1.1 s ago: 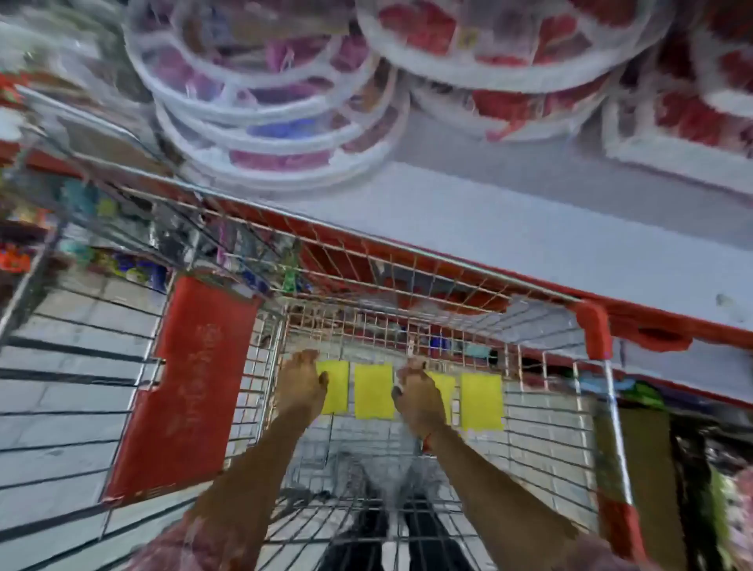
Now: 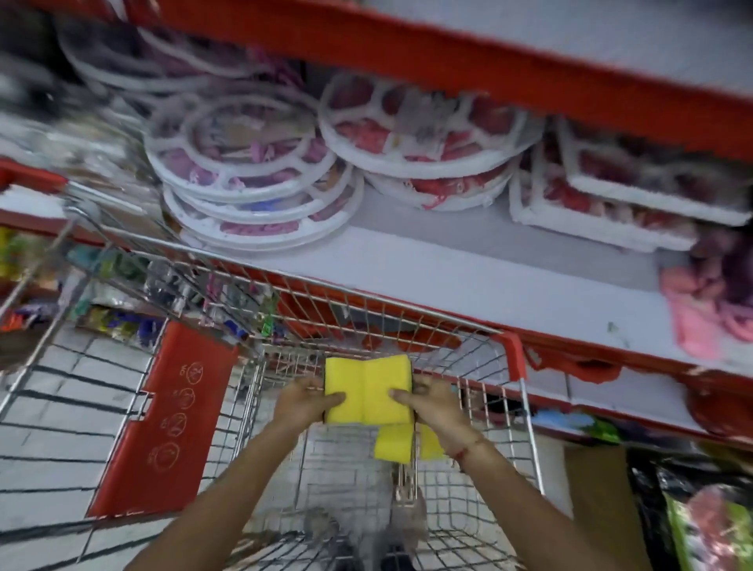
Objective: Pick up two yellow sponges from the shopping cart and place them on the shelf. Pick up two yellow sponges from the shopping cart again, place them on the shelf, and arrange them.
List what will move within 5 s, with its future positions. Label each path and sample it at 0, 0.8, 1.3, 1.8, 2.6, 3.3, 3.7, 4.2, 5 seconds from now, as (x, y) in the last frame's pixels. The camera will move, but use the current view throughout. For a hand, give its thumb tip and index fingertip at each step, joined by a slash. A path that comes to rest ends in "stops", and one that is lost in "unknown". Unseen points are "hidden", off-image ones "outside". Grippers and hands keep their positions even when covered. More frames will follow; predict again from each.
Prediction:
yellow sponge: (345, 390) (502, 122) outside (509, 19) stops
yellow sponge: (387, 390) (582, 137) (597, 15) (565, 53) (606, 32) stops
yellow sponge: (394, 443) (394, 443) (394, 443) (394, 443) (394, 443) (397, 432) (381, 441) (377, 419) (477, 209)
yellow sponge: (433, 441) (433, 441) (433, 441) (433, 441) (433, 441) (436, 430) (419, 437) (417, 418) (563, 214)
left hand: (344, 401)/(331, 395) (491, 127)/(468, 87) outside (505, 9)/(464, 2) (446, 201)/(454, 207) (385, 420)/(389, 421) (383, 432)/(364, 431) (378, 415)/(365, 412) (465, 199)/(457, 206)
right hand: (389, 398)/(397, 388) (626, 138)/(599, 126) outside/(625, 6) (580, 43)/(609, 47) (530, 221)/(520, 220) (436, 432)/(449, 430) (426, 441)/(446, 419) (421, 417)/(426, 412) (593, 211)/(575, 207)

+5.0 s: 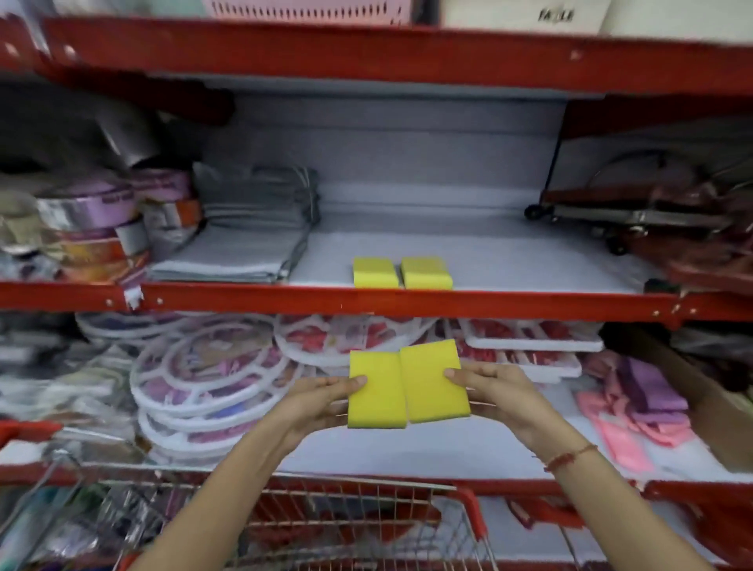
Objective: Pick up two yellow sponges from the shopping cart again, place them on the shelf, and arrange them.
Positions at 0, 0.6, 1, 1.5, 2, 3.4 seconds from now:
yellow sponge: (375, 273) (375, 273) (375, 273) (375, 273) (387, 273) (391, 273)
yellow sponge: (426, 273) (426, 273) (426, 273) (426, 273) (429, 270) (448, 273)
yellow sponge: (376, 389) (460, 251) (491, 268) (484, 276) stops
yellow sponge: (434, 380) (509, 250) (529, 273) stops
left hand: (366, 384)/(366, 387) (449, 246)/(427, 249) (484, 259)/(460, 255) (426, 252)/(403, 229) (396, 273)/(389, 262) (424, 280)/(428, 266)
right hand: (448, 376)/(444, 373) (514, 245)/(520, 242) (531, 264)/(540, 268) (450, 247)/(458, 220) (417, 271)/(416, 262) (469, 278)/(464, 272)

